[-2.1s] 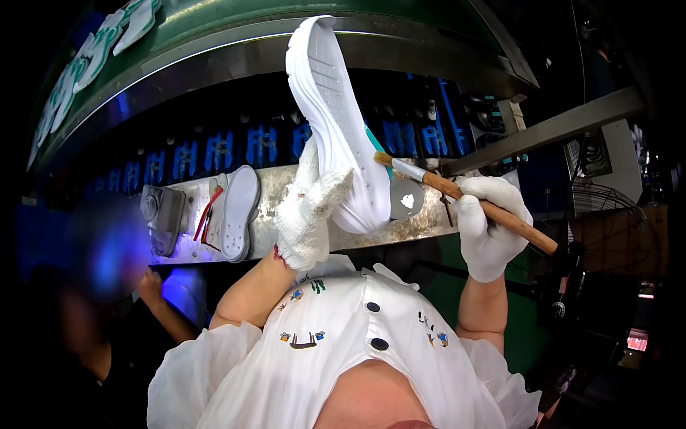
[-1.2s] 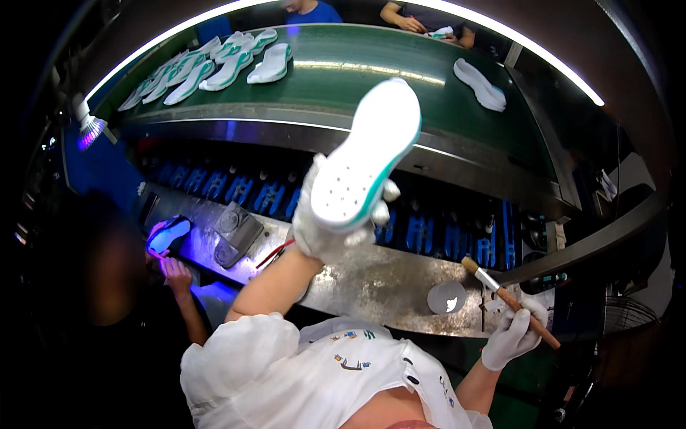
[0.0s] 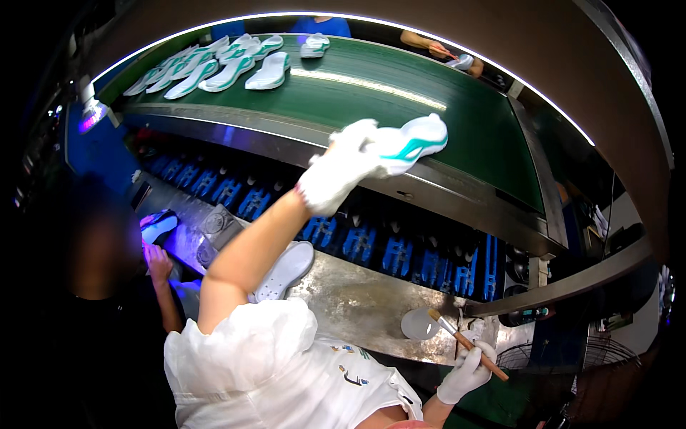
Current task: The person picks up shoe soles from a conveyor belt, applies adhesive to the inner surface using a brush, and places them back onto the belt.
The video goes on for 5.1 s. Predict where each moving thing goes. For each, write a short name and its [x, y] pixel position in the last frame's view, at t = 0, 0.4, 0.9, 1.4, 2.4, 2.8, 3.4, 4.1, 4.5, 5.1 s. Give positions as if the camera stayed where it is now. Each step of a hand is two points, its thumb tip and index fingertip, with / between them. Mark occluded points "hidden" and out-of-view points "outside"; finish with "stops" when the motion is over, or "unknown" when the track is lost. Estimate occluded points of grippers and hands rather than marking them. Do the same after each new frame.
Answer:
wooden-handled glue brush: [467, 343] [475, 336] [474, 329] [466, 326] [482, 330] [472, 334] [473, 366] [465, 343] [475, 330] [469, 321]
white and teal shoe sole: [402, 145] [391, 189] [420, 260] [405, 262] [350, 194] [320, 54] stops
white and teal shoe sole: hidden hidden [523, 184] [523, 184] [523, 184] [523, 184] [513, 146] [425, 177] [423, 248] [413, 264]
left hand: [391, 152]/[387, 135] [358, 183]/[406, 191] [403, 312]/[404, 264] [392, 299]/[396, 263] [308, 193]/[368, 201] [386, 77]/[389, 86] [508, 175]/[507, 166] [372, 162]/[420, 177] [406, 300]/[404, 243] [402, 319]/[400, 264]
right hand: [479, 349]/[476, 344] [487, 342]/[488, 335] [479, 332]/[485, 325] [462, 321]/[470, 316] [501, 338]/[498, 332] [481, 340]/[483, 333] [479, 372]/[480, 368] [475, 347]/[475, 342] [484, 335]/[490, 327] [464, 315]/[473, 311]

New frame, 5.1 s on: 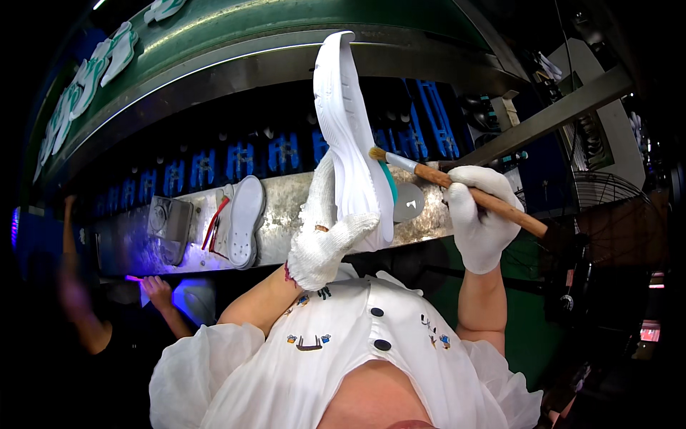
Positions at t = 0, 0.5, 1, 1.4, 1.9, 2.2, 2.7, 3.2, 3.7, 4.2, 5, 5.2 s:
wooden-handled glue brush: [457, 189] [458, 219] [472, 195] [456, 196] [470, 228] [473, 236] [453, 217] [435, 208] [429, 216] [474, 207] [482, 148] [476, 164]
white and teal shoe sole: [353, 143] [330, 131] [263, 115] outside stops
white and teal shoe sole: hidden outside outside outside outside outside outside [252, 34] [239, 30] [367, 166] [363, 199] [355, 197]
left hand: [372, 215]/[344, 151] [334, 173]/[321, 140] [191, 156]/[278, 124] [154, 34]/[180, 17] [443, 10]/outside [399, 9]/outside [331, 22]/[319, 9] [189, 39]/[203, 28] [196, 33]/[249, 9] [372, 204]/[367, 166] [354, 247]/[371, 205] [344, 235]/[372, 209]
right hand: [447, 183]/[455, 175] [448, 216]/[458, 208] [496, 204]/[495, 191] [470, 201]/[470, 192] [478, 230]/[479, 224] [478, 236]/[479, 231] [454, 216]/[456, 212] [433, 209]/[435, 202] [429, 216]/[433, 210] [492, 217]/[495, 203] [502, 151]/[500, 141] [497, 169]/[491, 153]

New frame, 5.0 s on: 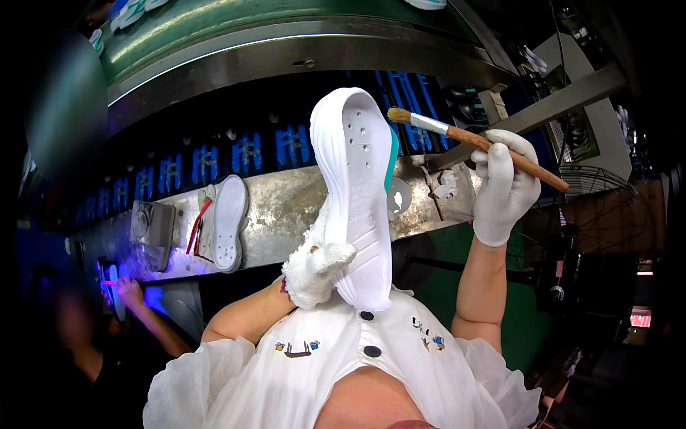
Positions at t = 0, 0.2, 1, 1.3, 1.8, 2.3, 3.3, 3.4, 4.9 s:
wooden-handled glue brush: [476, 143] [470, 159] [456, 193] [472, 196] [462, 180] [459, 191] [431, 195] [431, 197] [423, 197]
white and teal shoe sole: [356, 197] [346, 196] [339, 195] [309, 187] [146, 146] [82, 63] stops
left hand: [346, 248]/[360, 201] [335, 236]/[361, 206] [324, 211]/[360, 200] [277, 185]/[350, 176] [110, 166]/[193, 97] outside outside outside [143, 109]/[182, 73]
right hand: [496, 146]/[494, 135] [493, 163]/[485, 147] [462, 190]/[466, 181] [501, 205]/[497, 189] [481, 185]/[480, 184] [475, 193]/[471, 187] [446, 195]/[442, 191] [446, 196]/[442, 192] [444, 194]/[437, 189]

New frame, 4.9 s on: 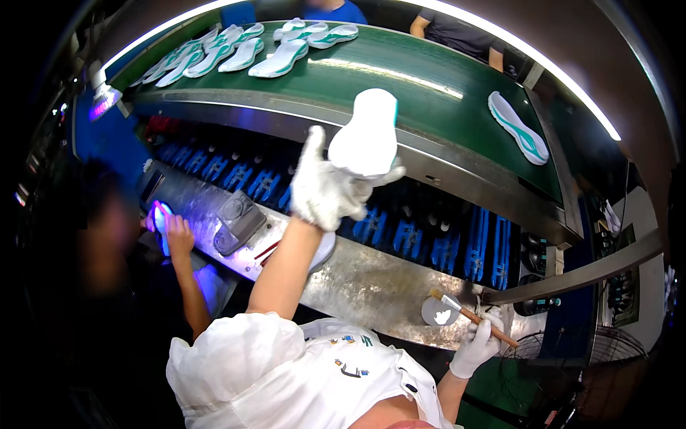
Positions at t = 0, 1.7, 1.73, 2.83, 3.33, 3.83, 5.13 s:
wooden-handled glue brush: [473, 317] [500, 290] [497, 293] [519, 294] [489, 243] [498, 281] [494, 311]
white and teal shoe sole: [366, 133] [418, 270] [418, 271] [371, 232] [412, 269] [350, 90] [306, 54]
left hand: [320, 137]/[360, 133] [395, 296]/[409, 274] [394, 294]/[409, 274] [326, 220]/[396, 241] [376, 243]/[421, 288] [308, 77]/[375, 92] [379, 75]/[381, 57]
right hand: [489, 322]/[485, 316] [503, 290]/[507, 283] [500, 293]/[504, 286] [528, 309]/[529, 297] [472, 266]/[487, 254] [488, 312]/[504, 290] [490, 327]/[498, 310]

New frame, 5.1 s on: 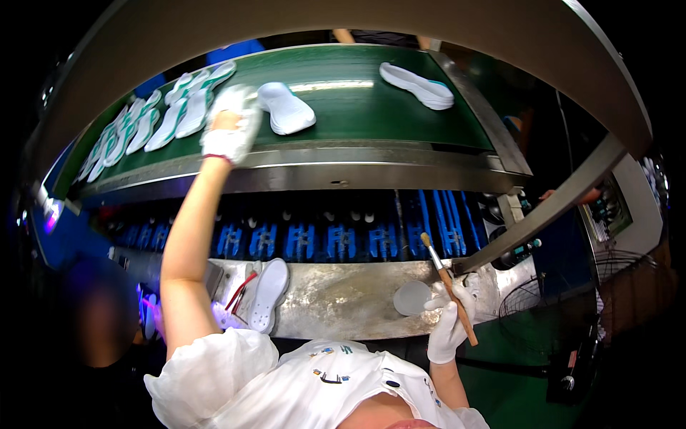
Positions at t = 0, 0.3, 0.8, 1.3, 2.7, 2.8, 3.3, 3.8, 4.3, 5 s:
wooden-handled glue brush: [449, 287] [444, 286] [423, 280] [439, 278] [437, 244] [440, 241] [420, 278] [458, 279] [454, 283] [409, 247]
white and teal shoe sole: [285, 107] [276, 109] [269, 115] [271, 167] [349, 275] [351, 275] [347, 276] [293, 255] [240, 209] [319, 276]
left hand: [254, 109]/[252, 90] [320, 131]/[297, 107] [310, 135]/[300, 128] [225, 185]/[258, 167] [343, 302]/[356, 274] [341, 300]/[357, 275] [314, 276]/[358, 276] [262, 248]/[321, 246] [204, 210]/[265, 195] [278, 263]/[343, 289]
right hand: [451, 304]/[454, 285] [447, 305]/[450, 284] [432, 295]/[432, 275] [450, 294]/[450, 275] [443, 243]/[444, 234] [447, 243]/[449, 232] [417, 278]/[421, 270] [480, 288]/[477, 273] [476, 289]/[471, 277] [357, 267]/[364, 261]

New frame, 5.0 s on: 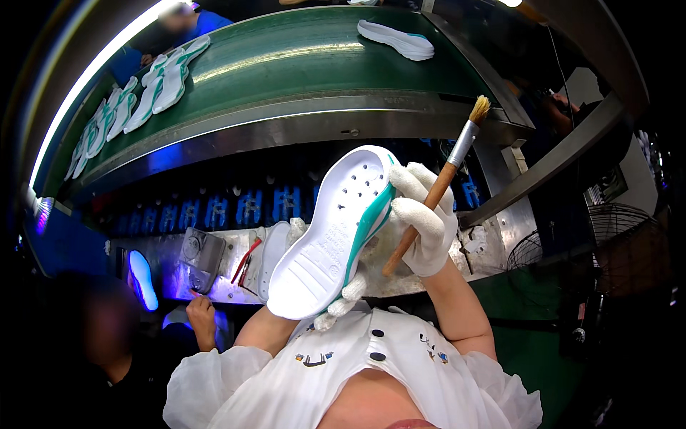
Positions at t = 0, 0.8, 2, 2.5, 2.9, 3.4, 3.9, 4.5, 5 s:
wooden-handled glue brush: [438, 187] [428, 174] [467, 255] [452, 267] [449, 267] [493, 258] [475, 241] [466, 248] [504, 262]
white and teal shoe sole: [334, 231] [340, 244] [201, 69] hidden hidden hidden hidden hidden hidden
white and teal shoe sole: hidden hidden [386, 38] [337, 75] [328, 87] [375, 168] [386, 196] [370, 193] [335, 181]
left hand: [289, 221]/[365, 240] [319, 232]/[370, 248] [413, 60]/[405, 43] [282, 79]/[299, 60] [308, 63]/[347, 64] [383, 205]/[366, 173] [400, 257]/[386, 205] [379, 229]/[371, 199] [291, 188]/[352, 178]
right hand: [382, 213]/[395, 203] [384, 188]/[410, 161] [476, 261]/[469, 250] [445, 263]/[447, 261] [443, 264]/[447, 260] [499, 261]/[499, 252] [477, 242]/[482, 232] [461, 246]/[465, 236] [528, 273]/[522, 258]

